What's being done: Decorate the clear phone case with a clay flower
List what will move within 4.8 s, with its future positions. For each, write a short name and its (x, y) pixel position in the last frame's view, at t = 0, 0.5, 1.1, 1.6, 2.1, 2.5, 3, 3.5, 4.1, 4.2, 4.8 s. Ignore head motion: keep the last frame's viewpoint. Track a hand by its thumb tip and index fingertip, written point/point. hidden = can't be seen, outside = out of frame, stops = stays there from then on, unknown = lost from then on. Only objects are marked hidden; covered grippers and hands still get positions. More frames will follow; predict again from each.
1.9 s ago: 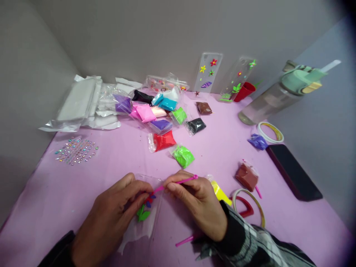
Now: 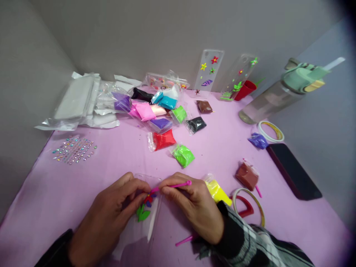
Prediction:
pink plastic sculpting knife: (171, 187) (170, 188) (169, 189) (170, 187) (169, 190) (170, 188) (172, 189) (172, 188) (165, 183) (167, 181) (164, 182)
left hand: (149, 195)/(149, 199) (149, 195)/(150, 198) (151, 194)/(152, 195) (151, 194)/(153, 195) (150, 194)/(151, 196) (150, 193)/(150, 197) (150, 191)/(149, 193) (150, 192)/(151, 193) (146, 195)/(147, 176) stops
right hand: (163, 187)/(156, 191) (162, 190)/(153, 191) (161, 191)/(153, 191) (161, 187)/(156, 189) (161, 191)/(155, 191) (163, 188)/(158, 189) (163, 191)/(157, 191) (164, 187)/(158, 189) (157, 184)/(152, 192) stops

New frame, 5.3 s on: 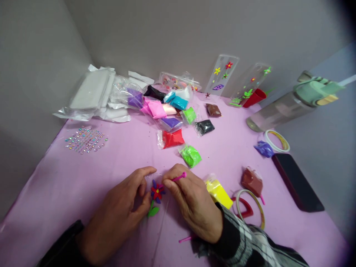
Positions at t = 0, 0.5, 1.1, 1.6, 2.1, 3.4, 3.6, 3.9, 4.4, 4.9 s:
pink plastic sculpting knife: (174, 179) (173, 181) (169, 187) (172, 182) (180, 175) (170, 187) (173, 184) (181, 176) (178, 180) (173, 191)
right hand: (167, 181)/(162, 188) (165, 183)/(161, 190) (162, 186)/(160, 193) (165, 181)/(162, 187) (174, 175)/(169, 182) (163, 186)/(159, 192) (165, 181)/(163, 188) (174, 174)/(169, 182) (168, 181)/(165, 187) (163, 186)/(161, 191)

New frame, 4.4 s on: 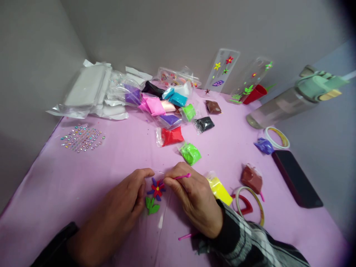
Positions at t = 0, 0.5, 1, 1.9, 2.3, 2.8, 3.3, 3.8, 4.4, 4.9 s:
pink plastic sculpting knife: (177, 178) (172, 189) (171, 185) (184, 187) (183, 173) (180, 174) (169, 178) (177, 170) (182, 195) (191, 260)
left hand: (149, 187)/(155, 175) (149, 186)/(155, 176) (150, 187)/(155, 176) (150, 187)/(156, 176) (149, 188)/(155, 178) (149, 188)/(155, 179) (149, 188)/(157, 175) (149, 188)/(155, 179) (149, 191)/(156, 187) (131, 178)/(131, 196)
right hand: (167, 179)/(164, 185) (162, 184)/(160, 189) (165, 186)/(160, 185) (175, 179)/(167, 182) (173, 177)/(169, 179) (171, 178)/(168, 183) (162, 184)/(160, 186) (171, 173)/(170, 178) (165, 200)/(159, 204) (185, 234)/(172, 231)

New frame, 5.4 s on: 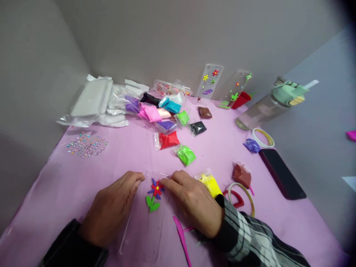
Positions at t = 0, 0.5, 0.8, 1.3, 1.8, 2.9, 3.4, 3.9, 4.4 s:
pink plastic sculpting knife: (182, 240) (182, 240) (182, 240) (182, 240) (183, 243) hidden hidden hidden (172, 243)
left hand: (138, 184)/(145, 183) (142, 184)/(147, 185) (143, 184)/(147, 186) (143, 185)/(146, 187) (144, 185)/(147, 187) (142, 210)/(145, 196) (144, 210)/(146, 195) (146, 210)/(146, 194) (130, 184)/(134, 176)
right hand: (172, 190)/(160, 184) (171, 185)/(159, 182) (169, 184)/(158, 182) (165, 184)/(161, 190) (173, 237)/(180, 226) (174, 183)/(169, 184) (170, 185)/(171, 187) (171, 184)/(172, 186) (179, 238)/(181, 246)

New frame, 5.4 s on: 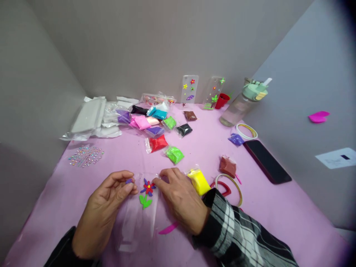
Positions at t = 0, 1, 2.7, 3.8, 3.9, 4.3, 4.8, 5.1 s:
small lump of purple clay: (129, 182) (154, 202) hidden hidden hidden hidden hidden hidden
left hand: (134, 182)/(130, 175) (148, 197)/(151, 203) unknown
right hand: (163, 189)/(154, 183) (154, 206)/(151, 203) (159, 191)/(164, 205) (148, 178)/(148, 180) (147, 179)/(148, 181) (150, 178)/(149, 178) (150, 179)/(147, 181) (150, 179)/(148, 181)

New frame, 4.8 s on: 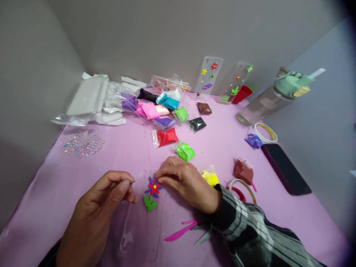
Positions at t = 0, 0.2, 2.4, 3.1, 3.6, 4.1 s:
clear phone case with clay flower: (144, 212) (144, 212) (144, 212) (174, 256) (186, 259) (187, 265)
left hand: (126, 182)/(129, 185) (127, 180)/(130, 185) (130, 201)/(130, 191) outside (173, 259)/outside (176, 265)/outside
right hand: (158, 179)/(154, 181) (157, 179)/(154, 181) (176, 225)/(175, 223) outside/(205, 226) outside/(219, 261) outside/(215, 258)

